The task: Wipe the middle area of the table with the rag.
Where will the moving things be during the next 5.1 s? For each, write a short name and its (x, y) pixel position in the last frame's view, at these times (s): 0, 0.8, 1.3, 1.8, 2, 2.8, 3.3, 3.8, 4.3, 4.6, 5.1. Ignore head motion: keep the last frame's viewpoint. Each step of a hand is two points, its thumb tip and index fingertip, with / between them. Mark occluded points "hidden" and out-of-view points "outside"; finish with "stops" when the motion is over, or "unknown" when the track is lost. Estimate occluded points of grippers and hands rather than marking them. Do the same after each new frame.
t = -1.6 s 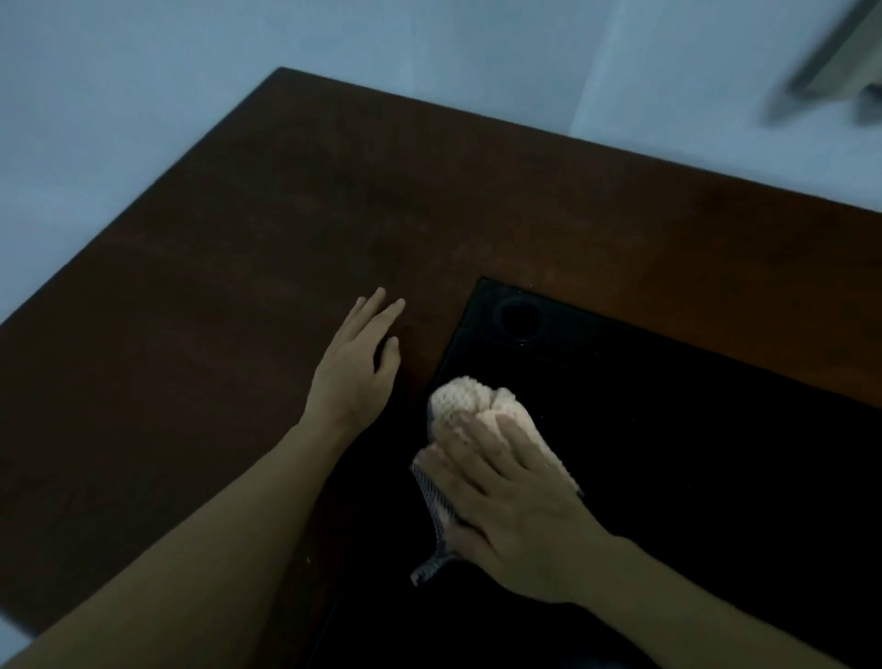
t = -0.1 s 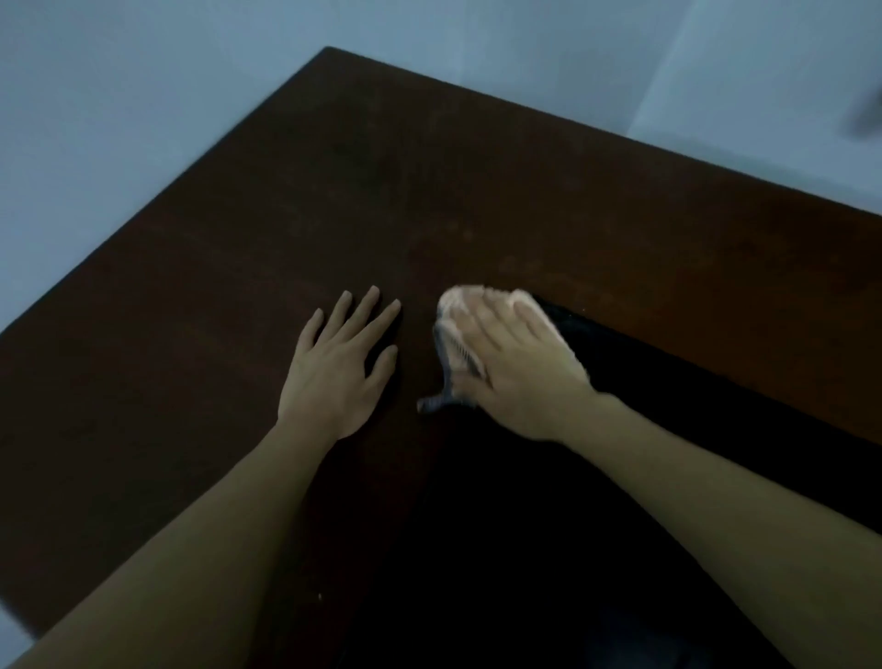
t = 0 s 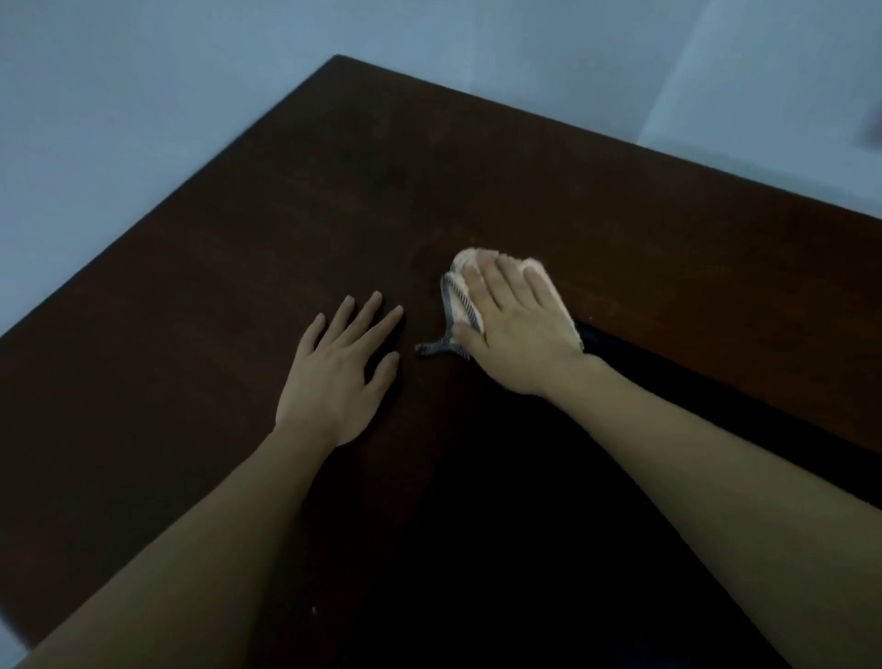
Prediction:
pale pink rag with striped trim and loop: (507, 306) (501, 307) (461, 387) (367, 387) (409, 328) (379, 257) (324, 326) (299, 316) (292, 226) (294, 311) (266, 256)
left hand: (394, 347)/(397, 298) (394, 348)/(401, 301) (308, 309)/(320, 268) (283, 285)/(297, 246) (282, 283)/(295, 243) (261, 280)/(271, 240) (184, 295)/(206, 258) (185, 291)/(194, 248) (181, 289)/(186, 248) (169, 286)/(174, 244) (163, 284)/(171, 247)
right hand: (461, 321)/(475, 263) (452, 315)/(472, 261) (411, 412)/(422, 353) (313, 418)/(327, 360) (371, 349)/(373, 305) (334, 269)/(348, 223) (284, 356)/(280, 302) (258, 349)/(260, 297) (249, 243)/(260, 200) (250, 340)/(261, 294) (222, 276)/(227, 228)

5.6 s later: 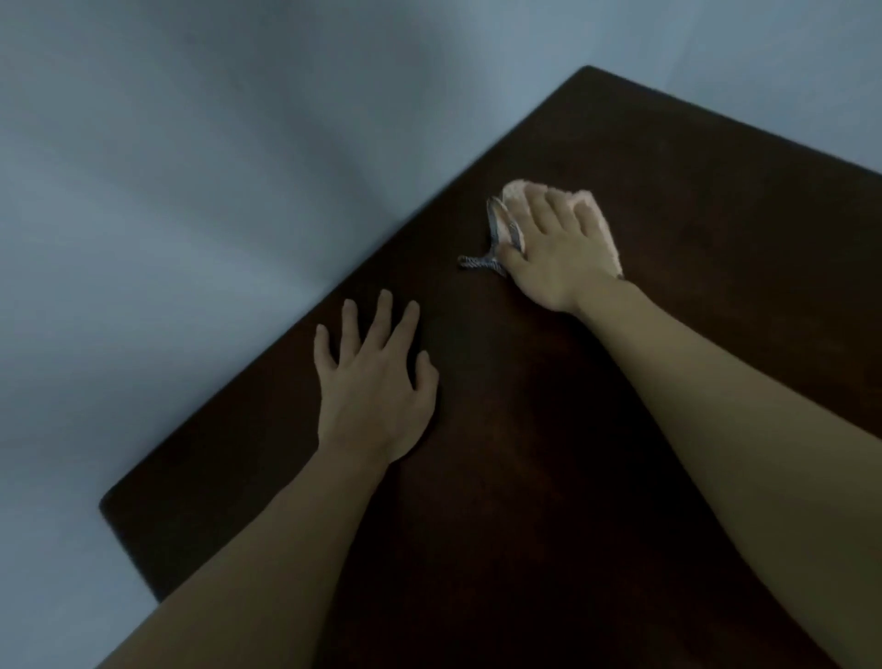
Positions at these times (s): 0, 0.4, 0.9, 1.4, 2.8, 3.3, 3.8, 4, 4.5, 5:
pale pink rag with striped trim and loop: (554, 234) (557, 339) (433, 388) (440, 284) (432, 468) (553, 440) (742, 417) (659, 587) (755, 492) (814, 497)
left hand: (424, 348)/(409, 296) (428, 353)/(409, 300) (319, 411)/(326, 354) (315, 406)/(317, 347) (291, 395)/(307, 348) (387, 425)/(398, 373) (508, 470)/(497, 407) (505, 468)/(500, 406) (499, 465)/(498, 407) (507, 470)/(496, 409)
right hand: (501, 244)/(514, 196) (515, 362)/(505, 295) (387, 428)/(373, 366) (385, 304)/(392, 258) (379, 515)/(366, 434) (494, 458)/(492, 376) (672, 419)/(681, 354) (600, 646)/(572, 539) (682, 507)/(682, 423) (743, 502)/(733, 422)

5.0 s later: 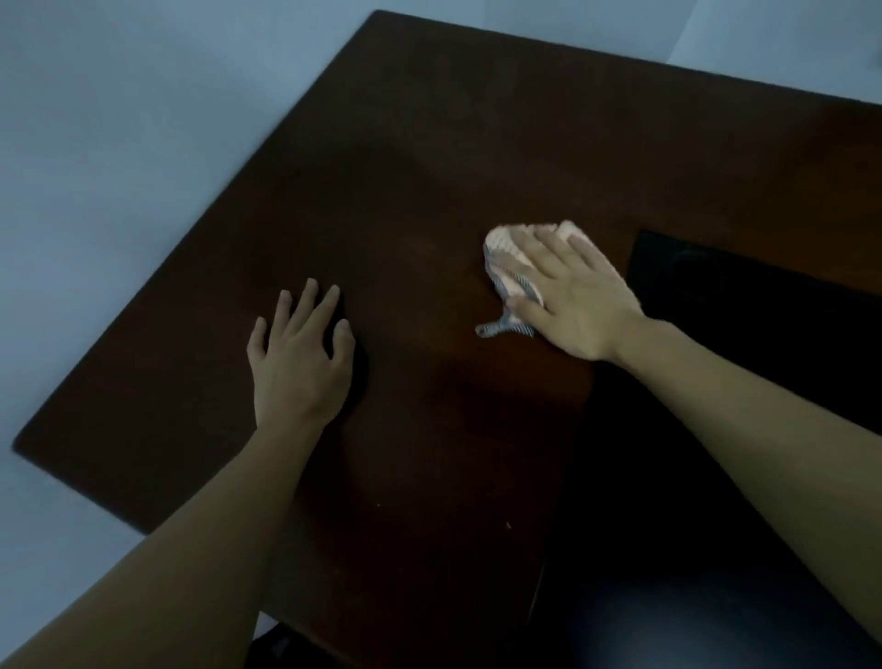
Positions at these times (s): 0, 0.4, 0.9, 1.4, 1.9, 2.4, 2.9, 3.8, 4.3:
pale pink rag with striped trim and loop: (554, 277) (543, 429) (626, 357) (684, 308) (728, 383) (742, 465) (851, 375) outside outside
left hand: (340, 320)/(329, 284) (362, 337)/(360, 294) (511, 352)/(508, 310) (512, 354)/(505, 308) (536, 370)/(539, 323) (597, 385)/(595, 347) (706, 365)/(701, 318) (713, 369)/(700, 319) (697, 364)/(700, 320)
right hand: (510, 295)/(501, 247) (506, 482)/(481, 412) (577, 379)/(568, 317) (632, 318)/(629, 263) (693, 415)/(664, 348) (692, 503)/(662, 430) (792, 383)/(781, 322) (878, 558)/(830, 474) outside/(856, 373)

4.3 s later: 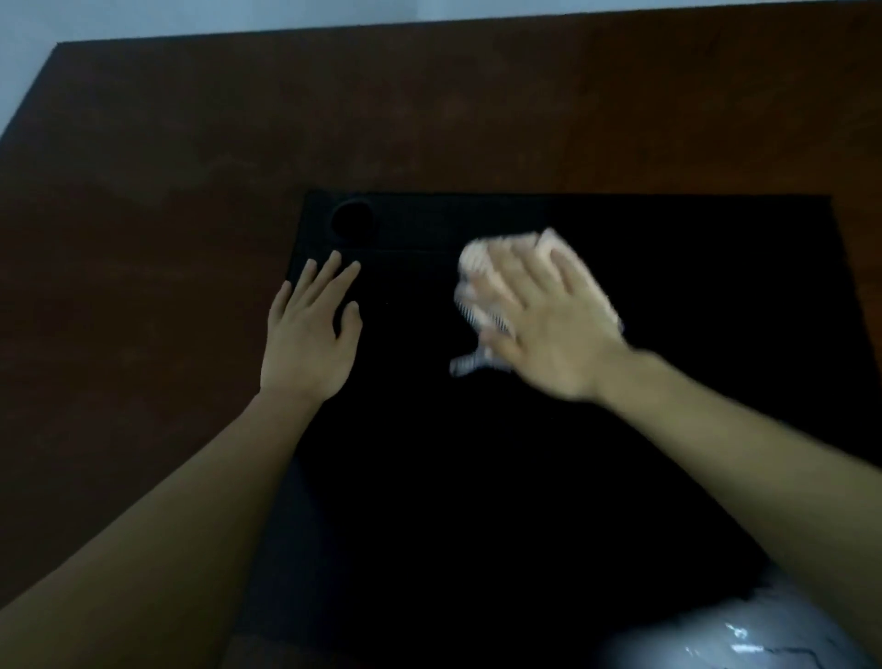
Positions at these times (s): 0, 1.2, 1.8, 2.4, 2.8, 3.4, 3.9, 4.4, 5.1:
pale pink rag with striped trim and loop: (533, 297) (690, 226) (716, 207) (738, 231) (759, 402) (758, 389) (805, 384) outside outside
left hand: (349, 301)/(352, 262) (547, 287)/(547, 240) (545, 285)/(545, 243) (541, 285)/(548, 242) (544, 285)/(550, 238) (540, 287)/(548, 240) (552, 287)/(549, 240) (724, 258)/(717, 213) (723, 259)/(720, 211)
right hand: (488, 324)/(485, 266) (627, 239)/(640, 184) (658, 218)/(671, 163) (671, 243)/(690, 185) (700, 438)/(674, 362) (705, 430)/(678, 359) (753, 405)/(733, 334) (828, 256)/(829, 202) (871, 240)/(871, 188)

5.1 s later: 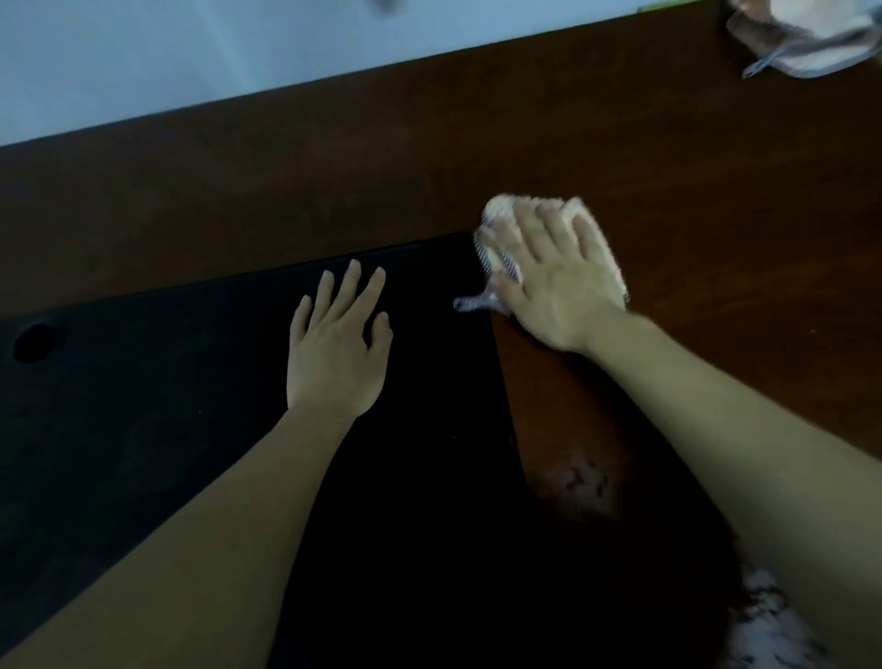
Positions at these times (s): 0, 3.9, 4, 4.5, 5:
pale pink rag with striped trim and loop: (549, 255) (813, 255) (804, 242) (854, 333) (787, 413)
left hand: (378, 312)/(375, 266) (578, 245)/(574, 201) (578, 249)/(577, 208) (587, 254)/(583, 213) (604, 270)/(624, 239)
right hand: (498, 269)/(502, 218) (764, 266)/(741, 222) (744, 234)/(754, 188) (803, 346)/(786, 294) (733, 437)/(722, 369)

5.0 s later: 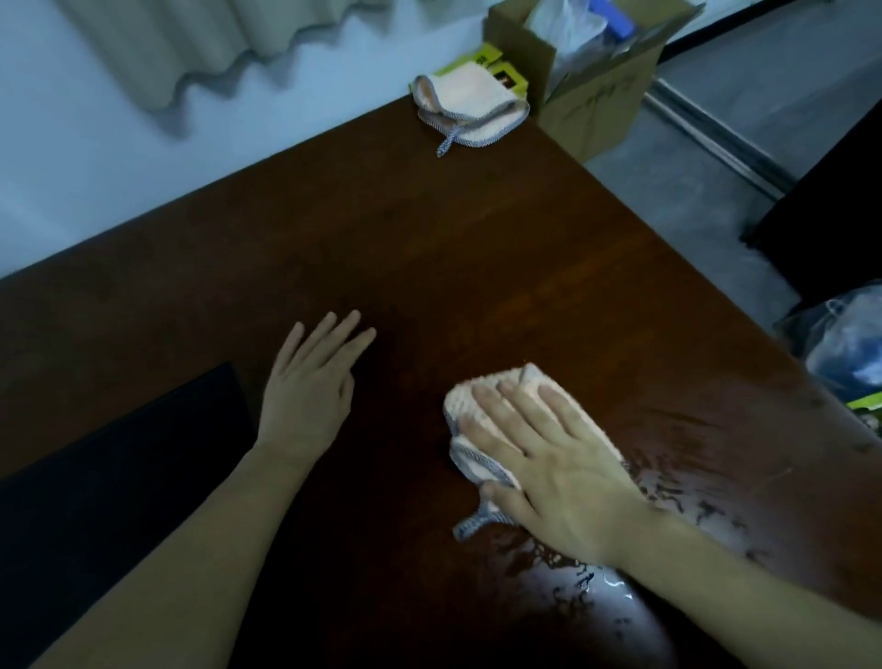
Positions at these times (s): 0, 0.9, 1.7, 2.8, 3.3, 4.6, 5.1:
pale pink rag with striped trim and loop: (526, 439) (609, 302) (637, 265) (687, 463) (732, 439) (734, 550) (720, 571)
left hand: (349, 363)/(366, 327) (464, 322)/(468, 281) (463, 324)/(466, 284) (474, 338)/(483, 299) (567, 384)/(571, 337) stops
right hand: (489, 477)/(475, 414) (566, 322)/(554, 280) (590, 274)/(592, 232) (653, 502)/(623, 440) (690, 475)/(681, 416) (704, 552)/(687, 492) (691, 572)/(676, 501)

